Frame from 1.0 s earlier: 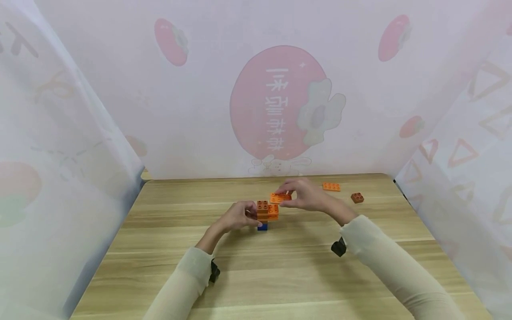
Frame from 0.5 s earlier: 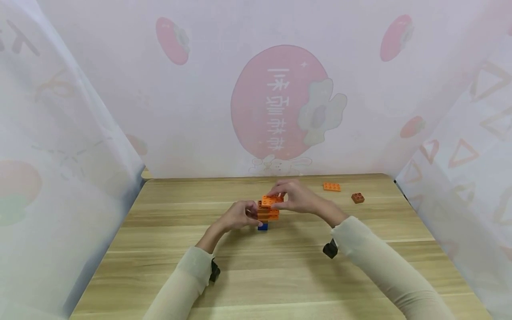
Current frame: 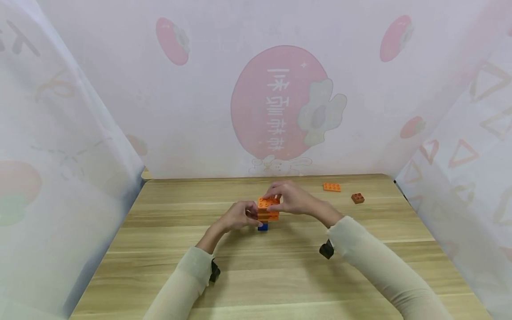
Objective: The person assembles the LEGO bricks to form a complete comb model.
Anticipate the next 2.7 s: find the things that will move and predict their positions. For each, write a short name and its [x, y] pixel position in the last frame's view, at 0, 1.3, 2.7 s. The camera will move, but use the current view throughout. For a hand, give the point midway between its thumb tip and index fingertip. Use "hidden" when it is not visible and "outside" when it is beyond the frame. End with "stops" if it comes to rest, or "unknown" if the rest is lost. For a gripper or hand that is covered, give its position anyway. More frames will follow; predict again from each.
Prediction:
right hand: [256, 204] [255, 205] [266, 196]

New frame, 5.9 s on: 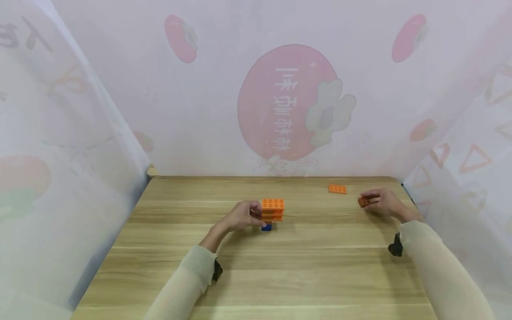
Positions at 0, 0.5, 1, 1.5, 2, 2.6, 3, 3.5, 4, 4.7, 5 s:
brown square LEGO brick: [363, 202] [361, 202] [357, 198] [349, 195] [337, 192] [319, 193] [307, 193] [294, 194] [279, 196] [269, 198] [268, 199]
right hand: [352, 201] [350, 202] [345, 198] [337, 195] [326, 193] [309, 192] [296, 194] [282, 195] [267, 197] [258, 200] [257, 200]

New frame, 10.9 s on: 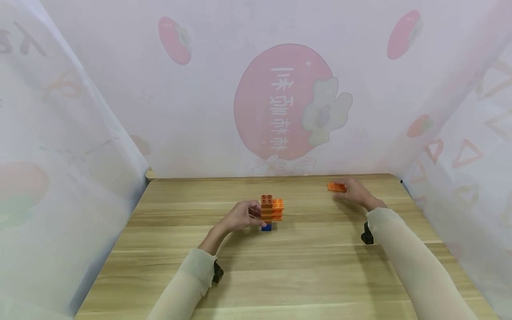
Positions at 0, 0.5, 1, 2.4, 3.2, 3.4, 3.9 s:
flat orange LEGO plate: [337, 188] [336, 190] [337, 195] [327, 189] [305, 189] [300, 189] [290, 191]
right hand: [323, 188] [323, 192] [324, 195] [312, 191] [291, 190] [286, 191] [275, 194]

